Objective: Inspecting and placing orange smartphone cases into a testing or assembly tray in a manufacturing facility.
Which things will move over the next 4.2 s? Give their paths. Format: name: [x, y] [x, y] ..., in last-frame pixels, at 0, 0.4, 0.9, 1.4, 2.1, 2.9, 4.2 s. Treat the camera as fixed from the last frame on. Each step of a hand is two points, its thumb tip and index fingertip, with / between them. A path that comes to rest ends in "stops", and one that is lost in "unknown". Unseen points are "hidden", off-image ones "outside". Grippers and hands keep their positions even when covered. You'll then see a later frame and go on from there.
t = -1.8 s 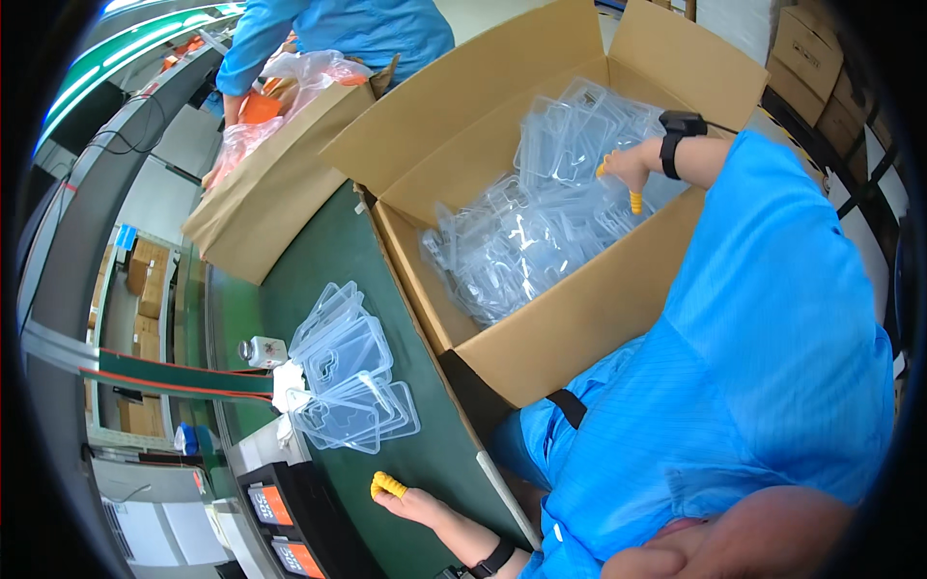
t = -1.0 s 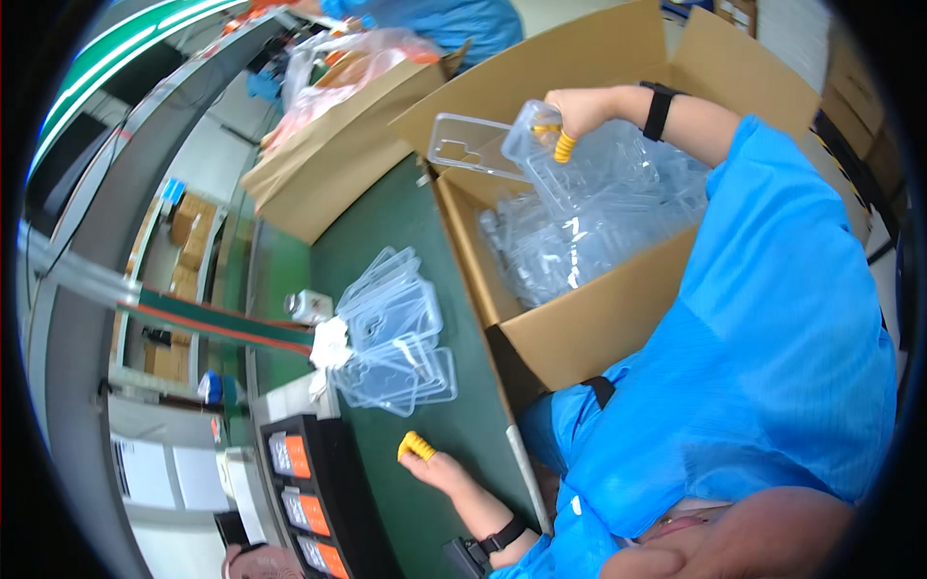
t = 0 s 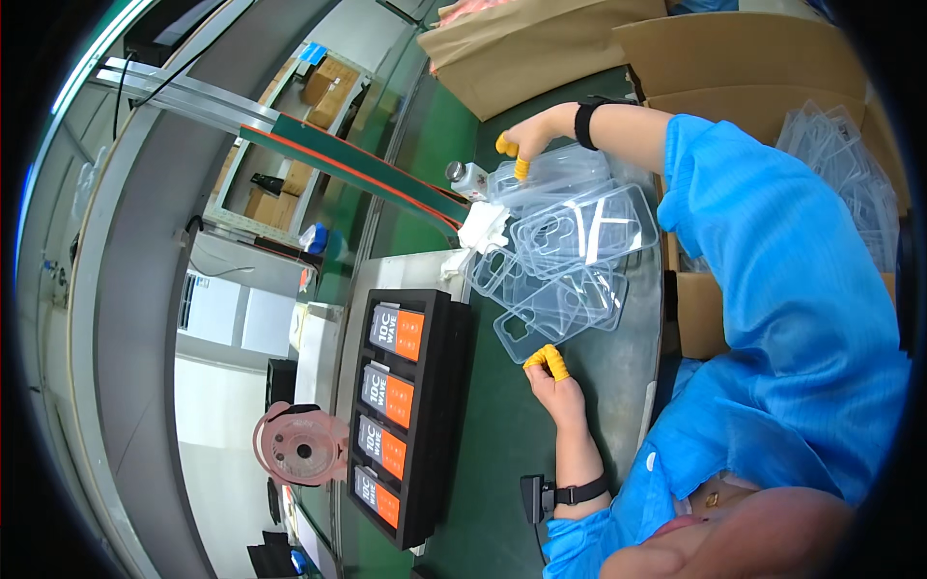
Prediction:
black foam phone tray: hidden hidden outside outside outside [330, 558] [372, 423]
left hand: [550, 349]/[548, 351] [535, 326]/[527, 328] [574, 427]/[592, 390] [536, 559]/[533, 527] outside outside [382, 528]/[382, 518]
right hand: [521, 174]/[504, 152] [515, 214]/[481, 190] [568, 414]/[551, 408] [452, 546]/[426, 539] [490, 494]/[482, 481] [485, 508]/[472, 491] [379, 279]/[379, 286]

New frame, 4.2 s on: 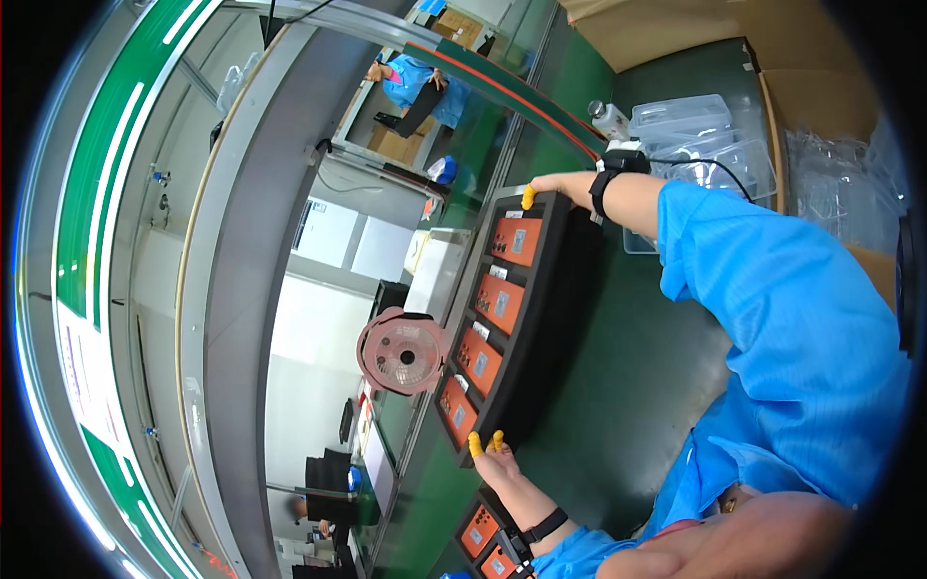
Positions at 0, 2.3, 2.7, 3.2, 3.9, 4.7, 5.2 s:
orange smartphone: [458, 410] hidden [625, 361] [630, 368] [638, 380] [656, 395] [615, 402]
clear phone case: hidden [676, 364] [707, 319] [707, 319] [640, 378] [656, 394] [617, 401]
left hand: [467, 441]/[470, 433] [598, 383]/[596, 369] [626, 401]/[620, 390] [685, 426]/[632, 400] [650, 433]/[597, 419] [631, 435]/[623, 425] [661, 420]/[649, 415]
right hand: [526, 193]/[525, 201] [662, 398]/[654, 393] [632, 359]/[624, 355] unknown

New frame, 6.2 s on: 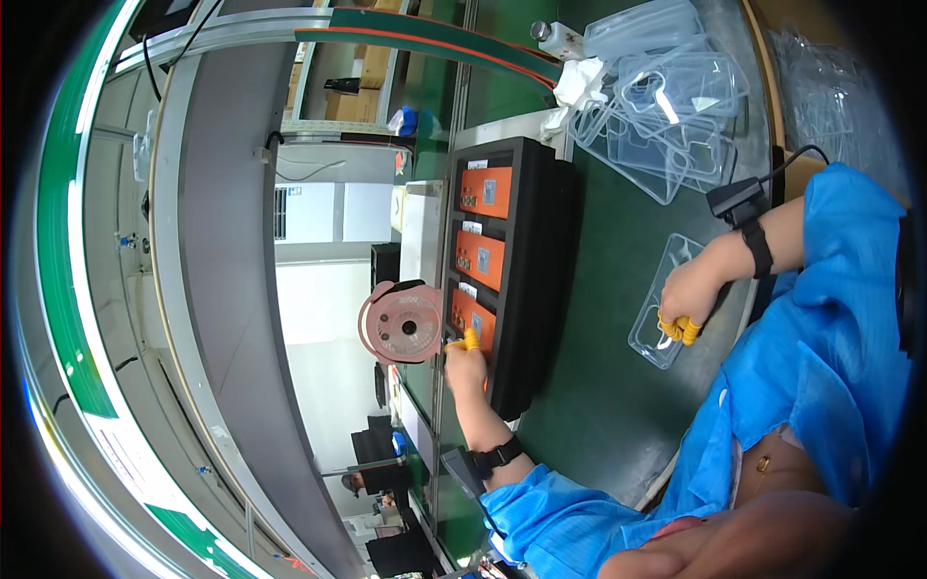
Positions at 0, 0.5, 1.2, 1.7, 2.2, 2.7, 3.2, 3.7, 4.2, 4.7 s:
orange smartphone: [472, 318] [465, 308] [606, 354] [645, 341] [640, 365] [640, 351] [622, 367] [622, 324] [454, 323] [497, 322]
clear phone case: [666, 300] [667, 301] [663, 337] [650, 333] [641, 346] [641, 336] [622, 350] [623, 315] [453, 320] [495, 323]
left hand: [470, 339]/[454, 354] [449, 305]/[451, 307] [674, 355]/[614, 339] [675, 354]/[610, 341] [656, 373]/[627, 350] [633, 359]/[624, 352] [673, 364]/[652, 334] [666, 328]/[659, 324] [459, 348]/[472, 338] [481, 276]/[468, 294]
right hand: [652, 314]/[637, 304] [644, 327]/[627, 316] [643, 323]/[630, 307] [702, 315]/[641, 275] [675, 351]/[623, 296] [658, 326]/[641, 289] [635, 352]/[635, 309] [637, 327]/[635, 297] [685, 257]/[671, 211] [662, 128]/[636, 89]

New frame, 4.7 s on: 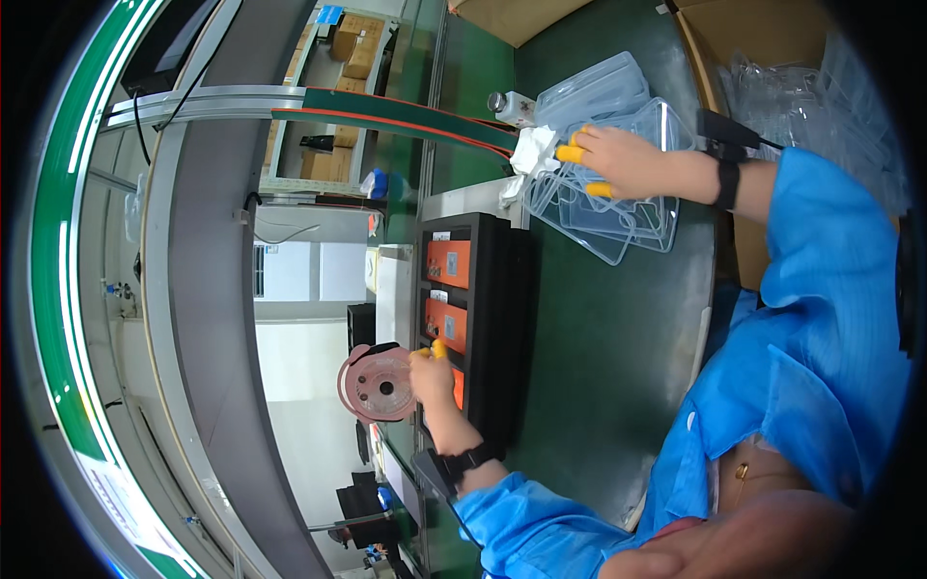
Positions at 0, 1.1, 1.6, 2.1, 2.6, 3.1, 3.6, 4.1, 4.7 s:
orange smartphone: [446, 323] [448, 388] [570, 385] [609, 375] [598, 378] [599, 370] [555, 386] [403, 331] [441, 304]
clear phone case: [452, 385] hidden [433, 389] stops
clear phone case: hidden [632, 360] [632, 360] [611, 373] [601, 372] [602, 364] [558, 378] [407, 319] [444, 297]
left hand: [435, 342]/[425, 359] [441, 409]/[441, 402] [648, 406]/[586, 389] [636, 409]/[573, 405] [608, 412]/[592, 403] [591, 407]/[583, 403] [619, 376]/[612, 364] [563, 374]/[554, 362] [574, 368]/[571, 355]
right hand: [593, 189]/[566, 156] [580, 360]/[574, 354] [591, 376]/[587, 360] [650, 383]/[586, 359] [626, 400]/[579, 351] [611, 375]/[593, 343] [549, 410]/[546, 376] [398, 333]/[416, 315] [433, 309]/[420, 288]

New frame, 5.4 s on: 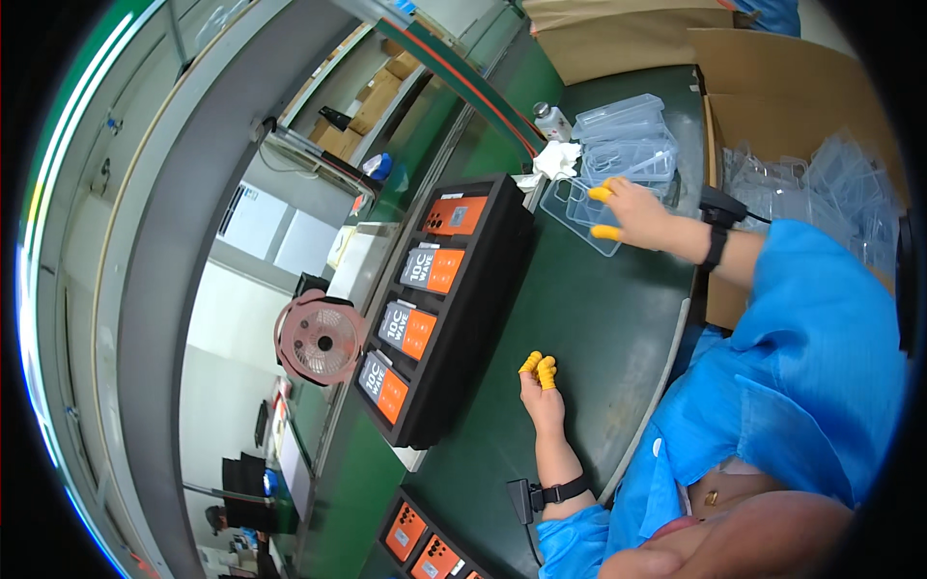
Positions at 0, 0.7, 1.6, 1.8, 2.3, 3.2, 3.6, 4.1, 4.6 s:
orange smartphone: [453, 216] [455, 223] [543, 336] [569, 350] [592, 390] [574, 384] [534, 380] [433, 262] [448, 216]
clear phone case: [582, 216] [594, 416] [594, 416] [594, 416] [588, 397] [574, 386] [538, 377] [441, 254] [451, 213]
left hand: [540, 363]/[536, 356] [447, 238]/[432, 241] [530, 356]/[512, 344] [569, 398]/[533, 389] [611, 415]/[557, 393] [565, 418]/[553, 414] [601, 386]/[587, 373] [550, 349]/[532, 337] [536, 351]/[531, 342]
right hand: [599, 232]/[594, 197] [444, 275]/[444, 272] [572, 326]/[547, 318] [571, 341]/[563, 340] [638, 378]/[596, 359] [602, 388]/[572, 348] [549, 402]/[539, 368] [440, 282]/[443, 253] [438, 201]/[427, 183]

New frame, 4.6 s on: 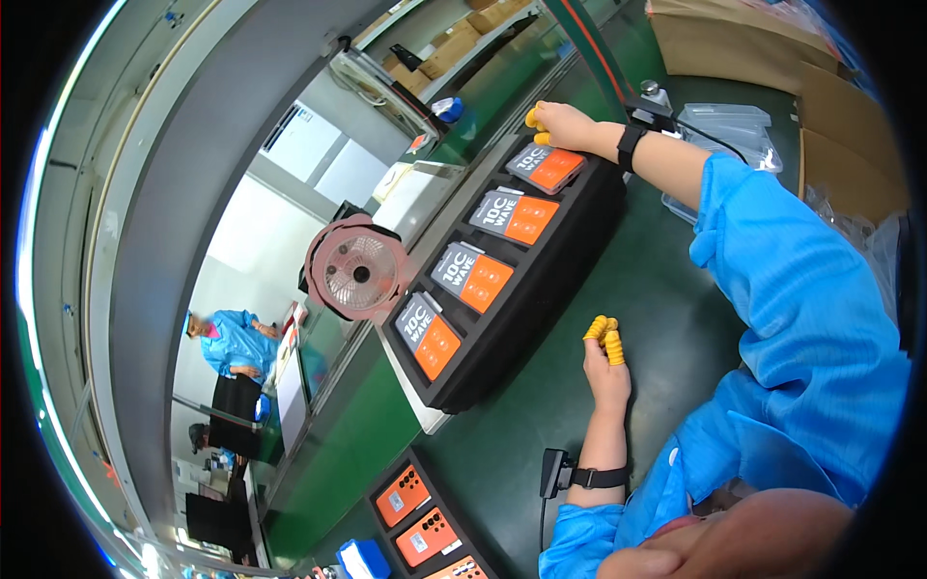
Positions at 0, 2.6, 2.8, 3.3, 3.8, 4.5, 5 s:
black foam phone tray: [435, 546] [532, 497] [553, 463] [585, 361] [463, 252] stops
orange smartphone: [546, 164] [595, 150] [595, 150] [595, 150] hidden hidden hidden
orange smartphone: hidden [506, 538] [506, 538] [506, 538] [506, 538] [418, 324] [398, 318]
clear phone case: [546, 164] [595, 150] [595, 150] [595, 150] hidden hidden hidden
clear phone case: [716, 207] [716, 207] [716, 207] [716, 207] [712, 200] [706, 191] [700, 214]
left hand: [612, 330]/[605, 319] [582, 532]/[589, 509] [611, 490]/[636, 457] [509, 537]/[513, 500] [418, 337]/[443, 324] [415, 352]/[399, 366] [360, 349]/[368, 343]
right hand: [538, 146]/[530, 124] [621, 410]/[606, 402] [637, 400]/[622, 416] [764, 226]/[714, 243] [553, 126]/[546, 130] [691, 250]/[686, 223] [698, 245]/[699, 235]

